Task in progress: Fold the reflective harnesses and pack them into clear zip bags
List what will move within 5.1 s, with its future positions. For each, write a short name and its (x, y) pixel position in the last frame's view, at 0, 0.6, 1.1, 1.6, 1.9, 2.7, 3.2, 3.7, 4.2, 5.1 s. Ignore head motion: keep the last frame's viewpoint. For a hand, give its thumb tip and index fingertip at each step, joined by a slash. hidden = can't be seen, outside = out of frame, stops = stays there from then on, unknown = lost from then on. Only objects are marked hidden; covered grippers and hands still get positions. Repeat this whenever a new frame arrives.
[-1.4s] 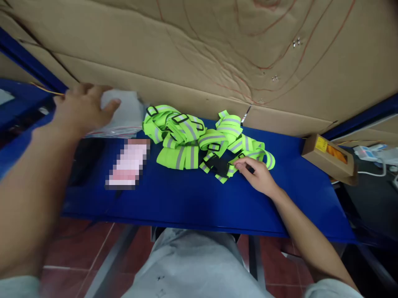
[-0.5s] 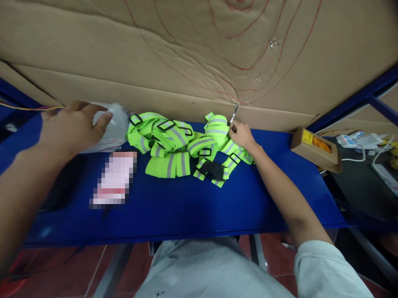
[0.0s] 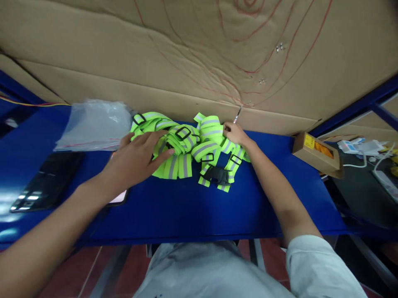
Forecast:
neon green reflective harness: (180, 140) (180, 140) (180, 140) (180, 140) (180, 140) (180, 140) (180, 140) (183, 144) (180, 131) (222, 171)
neon green reflective harness: (221, 167) (226, 175) stops
left hand: (170, 150)/(166, 133) (175, 154)/(170, 132) (177, 154)/(172, 132) (176, 158)/(172, 133) (178, 160)/(174, 134) (180, 160)/(176, 134) (182, 158)/(177, 134) (194, 153)/(192, 133) (194, 126)/(183, 119) (219, 186)/(220, 157)
right hand: (223, 132)/(221, 132) (222, 131)/(217, 131) (223, 130)/(217, 131) (222, 129)/(217, 131) (223, 129)/(217, 131) (222, 126)/(217, 130) (232, 149)/(227, 150) (231, 148)/(227, 149) (238, 145)/(235, 130) (233, 157)/(237, 153)

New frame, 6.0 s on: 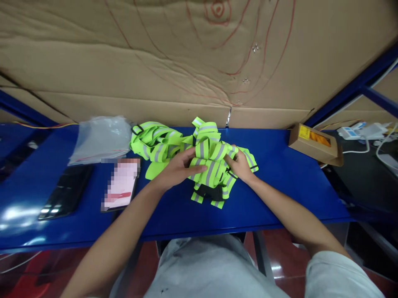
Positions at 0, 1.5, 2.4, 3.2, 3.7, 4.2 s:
neon green reflective harness: (212, 161) (205, 152) (210, 155) (211, 162) (213, 159) (209, 159)
left hand: (209, 170)/(211, 151) (192, 156)/(189, 142) (212, 167)/(203, 143) (210, 169)/(207, 151) (196, 165)/(207, 153) (194, 162)/(202, 163)
right hand: (222, 152)/(224, 153) (233, 144)/(232, 144) (212, 177)/(210, 160) (212, 187)/(213, 176) (225, 164)/(227, 155) (227, 173)/(227, 161)

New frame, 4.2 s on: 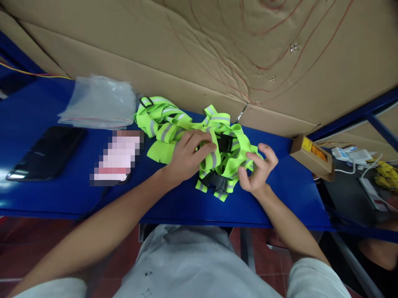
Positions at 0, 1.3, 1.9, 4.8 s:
neon green reflective harness: (224, 149) (237, 131) (222, 147) (229, 132)
left hand: (208, 149)/(217, 151) (243, 111)/(239, 95) (219, 133)/(216, 130) (130, 28)/(135, 4)
right hand: (240, 167)/(245, 154) (256, 105)/(248, 91) (232, 133)/(226, 129) (333, 106)/(333, 94)

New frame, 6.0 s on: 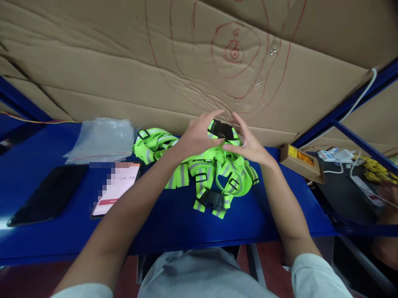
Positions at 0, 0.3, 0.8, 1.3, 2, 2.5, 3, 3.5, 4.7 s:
neon green reflective harness: (225, 156) (227, 155) (231, 150) (221, 156) (223, 155) (216, 161) (236, 135) (229, 155) (215, 186)
left hand: (221, 140)/(224, 112) (230, 139)/(224, 102) (242, 145)/(239, 139) (232, 140)/(234, 130) (233, 139)/(237, 133) (227, 148)/(232, 141) (227, 120)/(235, 128) (246, 158)/(245, 146) (222, 215)/(222, 218)
right hand: (224, 147)/(230, 112) (224, 147)/(222, 133) (240, 126)/(240, 119) (226, 138)/(235, 109) (231, 130)/(231, 117) (222, 132)/(220, 122) (254, 117)/(258, 99) (240, 131)/(237, 121) (216, 165)/(215, 163)

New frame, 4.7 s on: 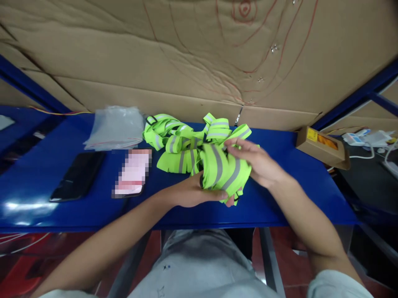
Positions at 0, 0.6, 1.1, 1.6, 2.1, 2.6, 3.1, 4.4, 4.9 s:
neon green reflective harness: (224, 170) (217, 176) (227, 166) (230, 173) (222, 170) (218, 170) (226, 174) (237, 160) (234, 164)
left hand: (233, 198)/(233, 202) (223, 199)/(228, 202) (230, 182)/(227, 181) (226, 210)/(241, 204) (227, 191)/(228, 201) (227, 198)/(228, 197) (232, 200)/(233, 195) (229, 187)/(229, 188) (228, 202)/(232, 194)
right hand: (224, 147)/(224, 146) (209, 187)/(204, 167) (227, 178)/(222, 159) (231, 167)/(228, 167) (223, 163)/(218, 155) (216, 181)/(208, 157) (221, 184)/(218, 161) (238, 155)/(235, 153) (243, 143)/(236, 152)

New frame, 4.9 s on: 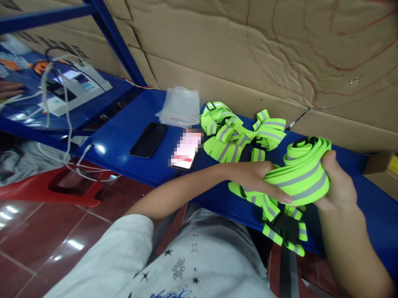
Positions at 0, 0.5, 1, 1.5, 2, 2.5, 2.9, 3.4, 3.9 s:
neon green reflective harness: (300, 171) (307, 170) (287, 171) (276, 168) (273, 167) (271, 166) (273, 166) (274, 161) (282, 151)
left hand: (291, 209)/(287, 201) (292, 201)/(280, 198) (278, 200)/(272, 190) (279, 190)/(273, 186) (270, 186)/(272, 184) (270, 182)/(274, 181) (275, 181)/(278, 178) (273, 178)/(279, 174) (280, 179)/(286, 166)
right hand: (323, 151)/(298, 158) (315, 165)/(316, 169) (294, 161)/(287, 165) (269, 174)/(267, 151) (267, 177)/(274, 153) (269, 175)/(272, 154) (264, 177)/(270, 151) (265, 174)/(272, 147) (279, 168)/(298, 134)

